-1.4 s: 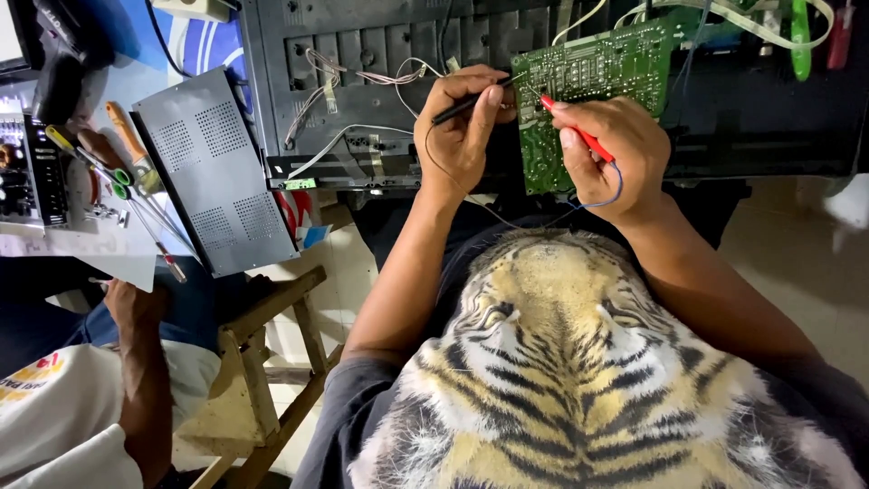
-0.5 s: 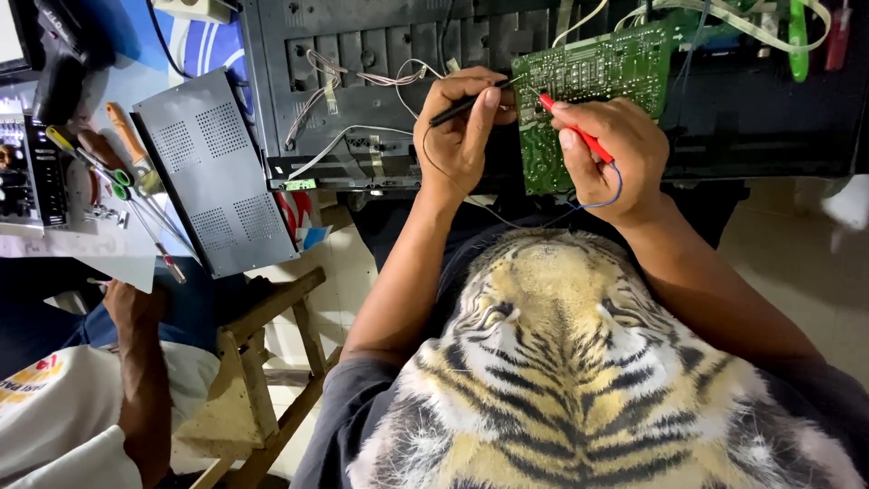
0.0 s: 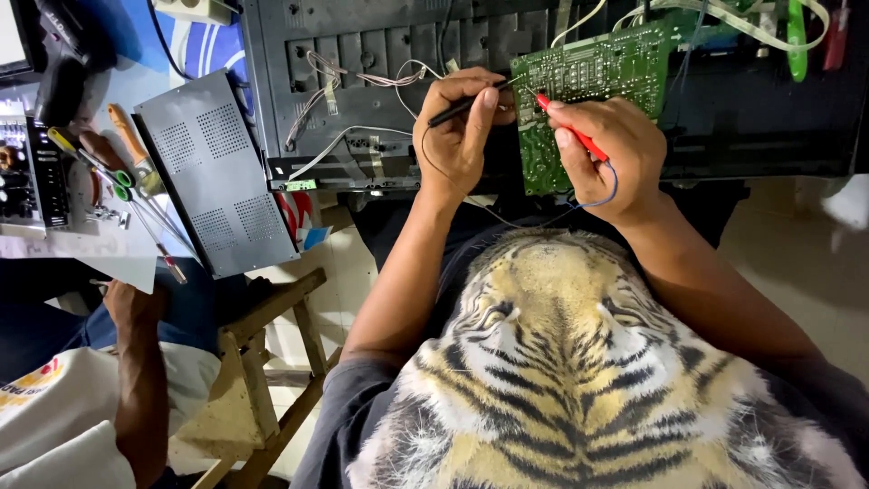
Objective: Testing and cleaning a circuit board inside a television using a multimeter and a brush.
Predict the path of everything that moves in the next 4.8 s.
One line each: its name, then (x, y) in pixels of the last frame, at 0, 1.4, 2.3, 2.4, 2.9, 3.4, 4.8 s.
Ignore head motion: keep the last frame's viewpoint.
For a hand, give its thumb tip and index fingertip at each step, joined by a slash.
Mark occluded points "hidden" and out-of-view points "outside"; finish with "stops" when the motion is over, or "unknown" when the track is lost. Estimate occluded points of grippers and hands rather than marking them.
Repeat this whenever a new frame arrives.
red multimeter probe: (573, 129) (569, 129) (568, 129) (568, 129) (569, 129) (592, 113) (581, 102)
right hand: (565, 129)/(552, 110) (563, 132)/(549, 114) (560, 130)/(549, 113) (560, 131)/(548, 114) (561, 128)/(548, 113) (590, 117)/(584, 89) (576, 107)/(562, 84)

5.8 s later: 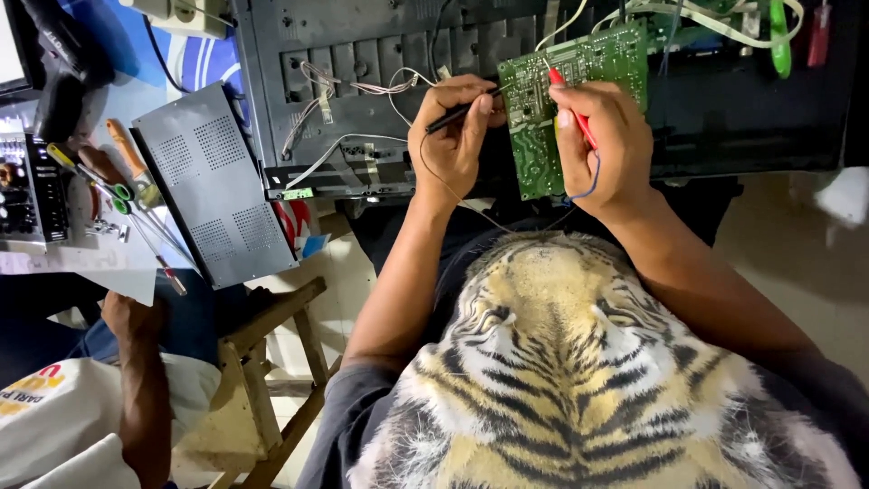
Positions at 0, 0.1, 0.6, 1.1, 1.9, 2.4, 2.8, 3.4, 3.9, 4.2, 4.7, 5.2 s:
red multimeter probe: (573, 109) (572, 109) (575, 109) (586, 122) (581, 137) (577, 137) (578, 136) (579, 135) (577, 133) (591, 127) (577, 124) (577, 121)
left hand: (483, 106)/(482, 97) (483, 106)/(482, 98) (484, 107)/(483, 98) (482, 111)/(478, 97) (495, 115)/(492, 108) (495, 117)/(492, 108) (496, 117)/(492, 104) (500, 114)/(497, 105) (496, 106)/(491, 98) (501, 108)/(494, 99) (499, 115)/(495, 103) (500, 112)/(498, 106)
right hand: (565, 111)/(554, 92) (564, 112)/(554, 92) (568, 113)/(556, 93) (573, 122)/(567, 108) (567, 131)/(560, 124) (560, 128)/(556, 123) (561, 130)/(554, 124) (560, 130)/(554, 123) (563, 130)/(557, 126) (576, 121)/(570, 110) (563, 122)/(555, 109) (562, 120)/(554, 108)

